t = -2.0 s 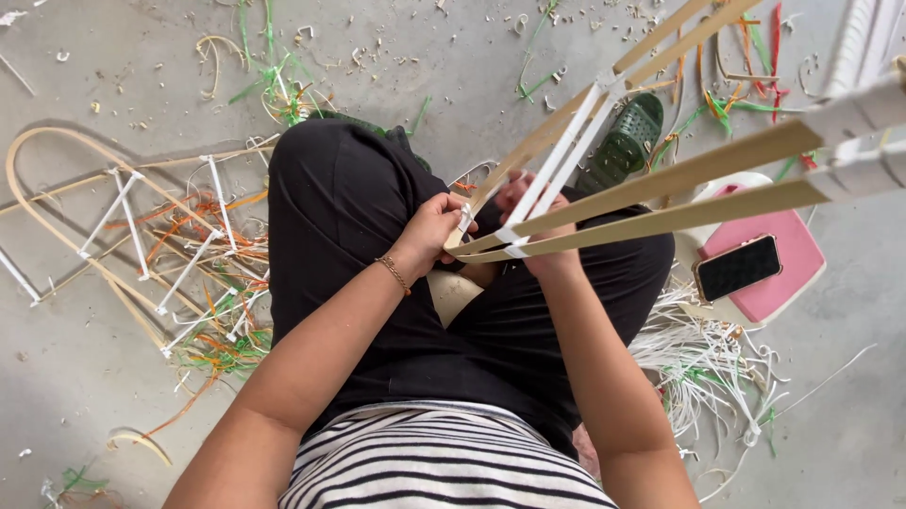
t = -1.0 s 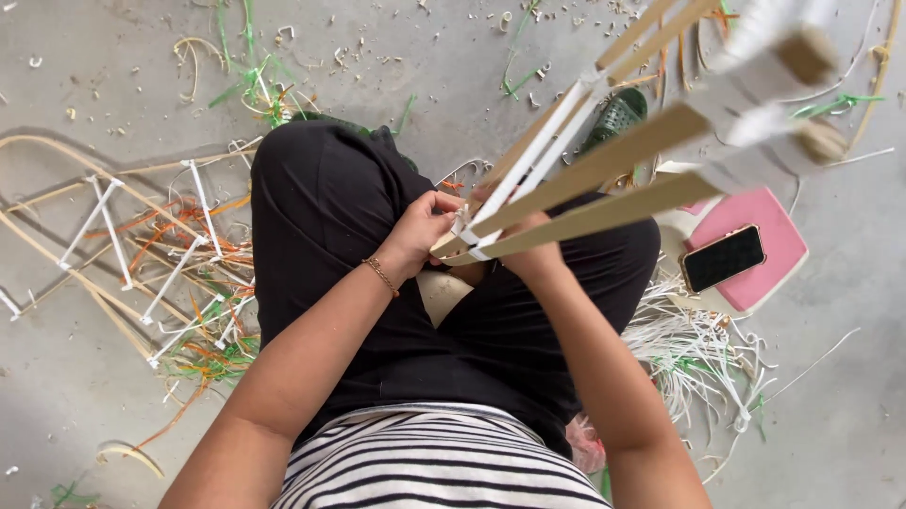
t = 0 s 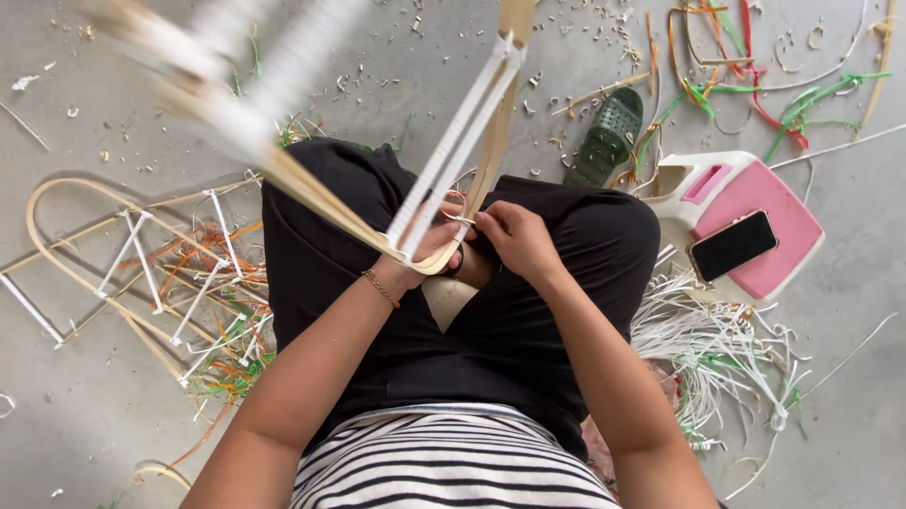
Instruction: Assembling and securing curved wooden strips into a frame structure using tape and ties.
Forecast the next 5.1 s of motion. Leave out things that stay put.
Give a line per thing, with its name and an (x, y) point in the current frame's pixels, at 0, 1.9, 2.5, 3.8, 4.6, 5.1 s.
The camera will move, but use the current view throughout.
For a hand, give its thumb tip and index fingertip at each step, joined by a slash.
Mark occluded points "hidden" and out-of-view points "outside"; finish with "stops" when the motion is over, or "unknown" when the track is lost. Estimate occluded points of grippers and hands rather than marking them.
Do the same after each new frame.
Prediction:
curved wooden strip frame: (432, 191) (331, 352) (473, 257) (432, 361) (375, 164) (380, 117)
green-handled scissors: hidden (690, 303) (690, 303) (616, 333) (630, 295) (639, 264)
white plastic tie: (457, 216) (414, 409) (535, 266) (549, 287) (379, 218) (287, 179)
left hand: (457, 222)/(460, 205) (355, 376)/(356, 360) (470, 255)/(493, 263) (504, 240)/(544, 239) (374, 201)/(383, 179) (313, 191)/(300, 198)
right hand: (490, 211)/(500, 215) (529, 463)/(532, 455) (619, 298)/(612, 290) (553, 345)/(570, 290) (607, 296)/(624, 272) (622, 298)/(623, 298)

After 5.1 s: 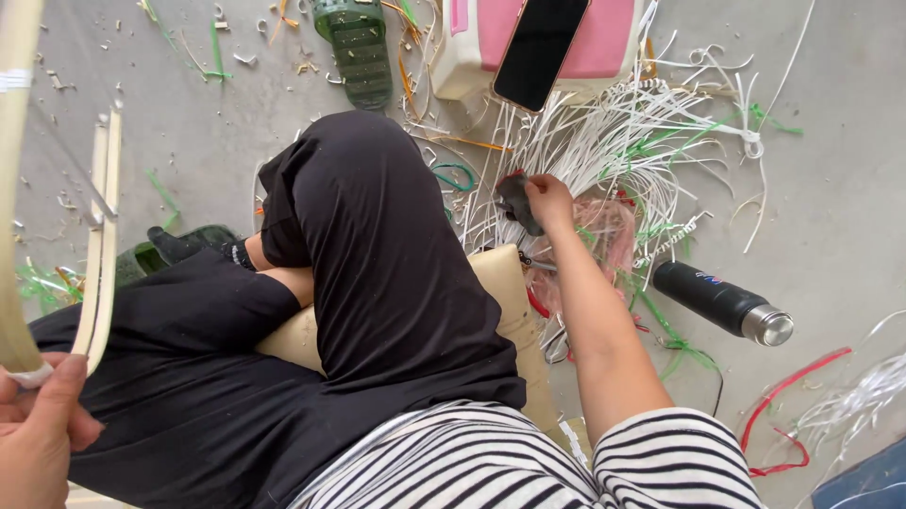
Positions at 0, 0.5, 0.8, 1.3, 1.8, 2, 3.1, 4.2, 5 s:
curved wooden strip frame: (85, 240) (197, 227) (177, 267) (102, 396) (88, 477) outside (132, 466) (111, 415) (120, 436)
white plastic tie: (31, 375) (113, 368) (182, 351) hidden hidden hidden hidden hidden hidden
white plastic tie: hidden hidden hidden (93, 375) outside outside outside (271, 298) (284, 493)
left hand: (72, 362)/(74, 372) (146, 361)/(108, 353) (212, 357)/(188, 340) (223, 414)/(199, 386) (93, 496)/(107, 456) outside outside (37, 468)/outside (60, 463)/(88, 436)
right hand: (524, 182)/(528, 180) (502, 167)/(506, 158) (506, 160)/(505, 161) unknown

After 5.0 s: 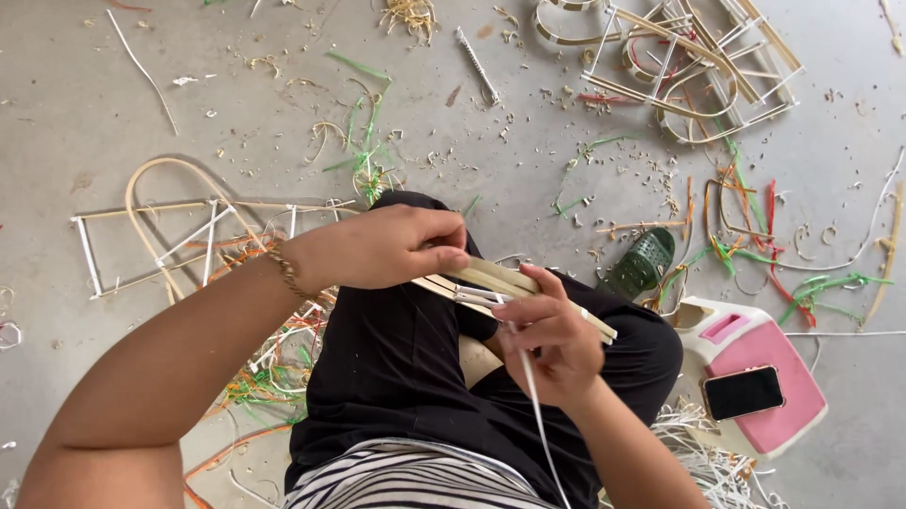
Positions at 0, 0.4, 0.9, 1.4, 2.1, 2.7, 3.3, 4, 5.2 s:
curved wooden strip frame: (495, 283) (470, 314) (476, 306) (481, 275) (525, 293) (511, 280) (535, 291) (532, 293) (540, 311)
white plastic tie: (535, 403) (664, 376) (610, 295) (619, 299) (587, 410) (493, 401) (566, 415) (507, 276) (529, 210)
left hand: (462, 262)/(451, 262) (428, 328)/(418, 339) (437, 325)/(421, 331) (450, 259)/(435, 282) (493, 264)/(467, 286) (485, 295)/(494, 262) (492, 298)/(518, 270) (496, 293)/(515, 262) (490, 318)/(512, 280)
right hand: (508, 321)/(525, 334) (518, 317)/(516, 323) (515, 309)/(517, 317) (516, 274)/(516, 290) (536, 350)/(540, 338) (490, 297)/(495, 312) (499, 333)/(525, 323) (531, 260)/(530, 254) (498, 236)/(505, 262)

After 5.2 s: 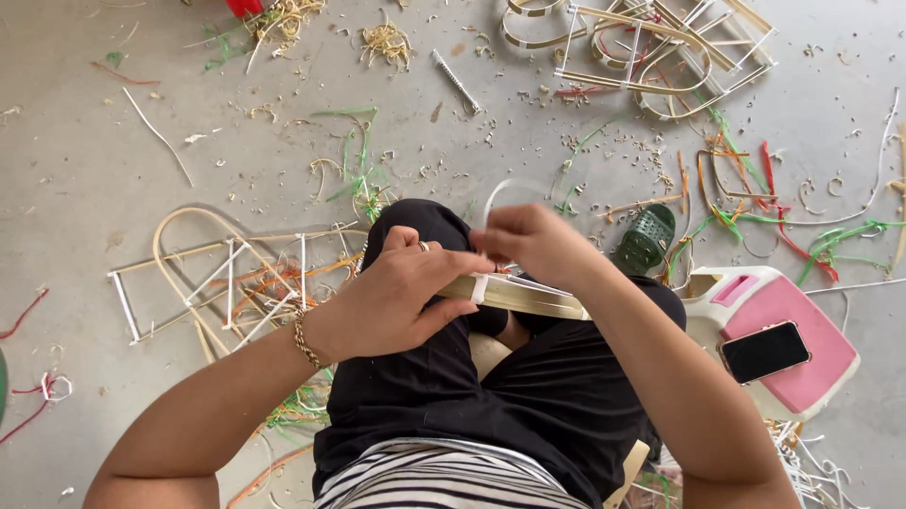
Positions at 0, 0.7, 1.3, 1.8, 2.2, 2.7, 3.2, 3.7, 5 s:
curved wooden strip frame: (517, 296) (498, 284) (504, 284) (497, 284) (508, 289) (438, 164) (461, 189) (572, 250) (488, 215)
white plastic tie: (495, 205) (532, 372) (481, 215) (520, 362) (498, 179) (405, 155) (522, 246) (496, 251) (503, 264)
left hand: (471, 310)/(485, 270) (474, 293)/(482, 271) (468, 291)/(481, 261) (471, 297)/(479, 268) (468, 301)/(493, 258) (345, 162)/(354, 158) (431, 257)/(445, 264) (445, 268)/(465, 286) (458, 284)/(471, 290)
right hand: (475, 236)/(489, 259) (485, 313)/(499, 305) (506, 242)/(511, 252) (502, 286)/(511, 288) (483, 238)/(487, 253) (752, 238)/(753, 215) (583, 248)/(568, 255) (479, 259)/(487, 257) (475, 280)/(479, 267)

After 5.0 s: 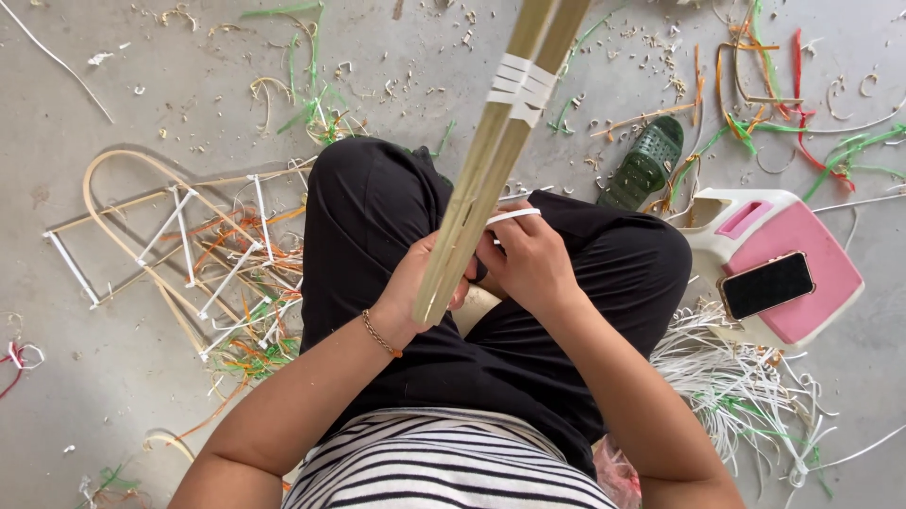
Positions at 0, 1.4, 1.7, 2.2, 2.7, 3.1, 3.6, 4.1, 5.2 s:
curved wooden strip frame: (495, 148) (495, 167) (511, 174) (521, 172) (501, 164) (531, 203) (523, 158) (434, 107) (377, 209)
white plastic tie: (512, 213) (535, 227) (534, 230) (527, 210) (512, 225) (520, 223) (529, 220) (472, 266) (403, 306)
left hand: (458, 236)/(474, 242) (461, 240)/(479, 252) (464, 236)/(483, 248) (463, 231)/(483, 255) (460, 235)/(481, 256) (470, 252)/(484, 264) (464, 226)/(486, 226) (460, 207)/(474, 220) (418, 216)/(428, 223)
right hand: (479, 236)/(484, 221) (495, 233)/(506, 232) (495, 241)/(504, 235) (501, 231)/(499, 226) (501, 244)/(491, 236) (498, 244)/(486, 240) (476, 264)/(490, 264) (494, 343)/(494, 347) (616, 347)/(620, 348)

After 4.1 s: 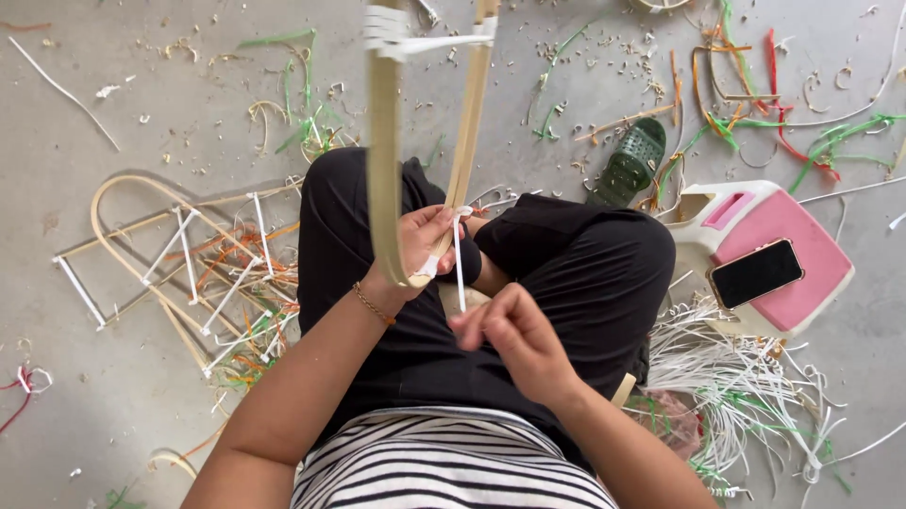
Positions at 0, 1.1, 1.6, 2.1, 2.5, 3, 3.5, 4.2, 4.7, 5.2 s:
curved wooden strip frame: (418, 113) (368, 213) (345, 99) (413, 44) (423, 42) (392, 95) (425, 105) (436, 103) stops
green-handled scissors: hidden (607, 295) (627, 304) (656, 317) (692, 333) (501, 268) (498, 255) stops
white plastic tie: (460, 262) (398, 307) (402, 316) (450, 258) (480, 267) (469, 266) (479, 274) (478, 279) stops
left hand: (449, 208)/(463, 220) (408, 219)/(419, 226) (403, 239)/(414, 243) (445, 185)/(453, 192) (464, 181)/(473, 185) stops
right hand: (482, 332)/(483, 337) (620, 345)/(624, 346) (577, 309)/(571, 310) (588, 349)/(579, 358) (657, 338)/(674, 293) (484, 276)/(501, 245) (484, 270)/(500, 236) stops

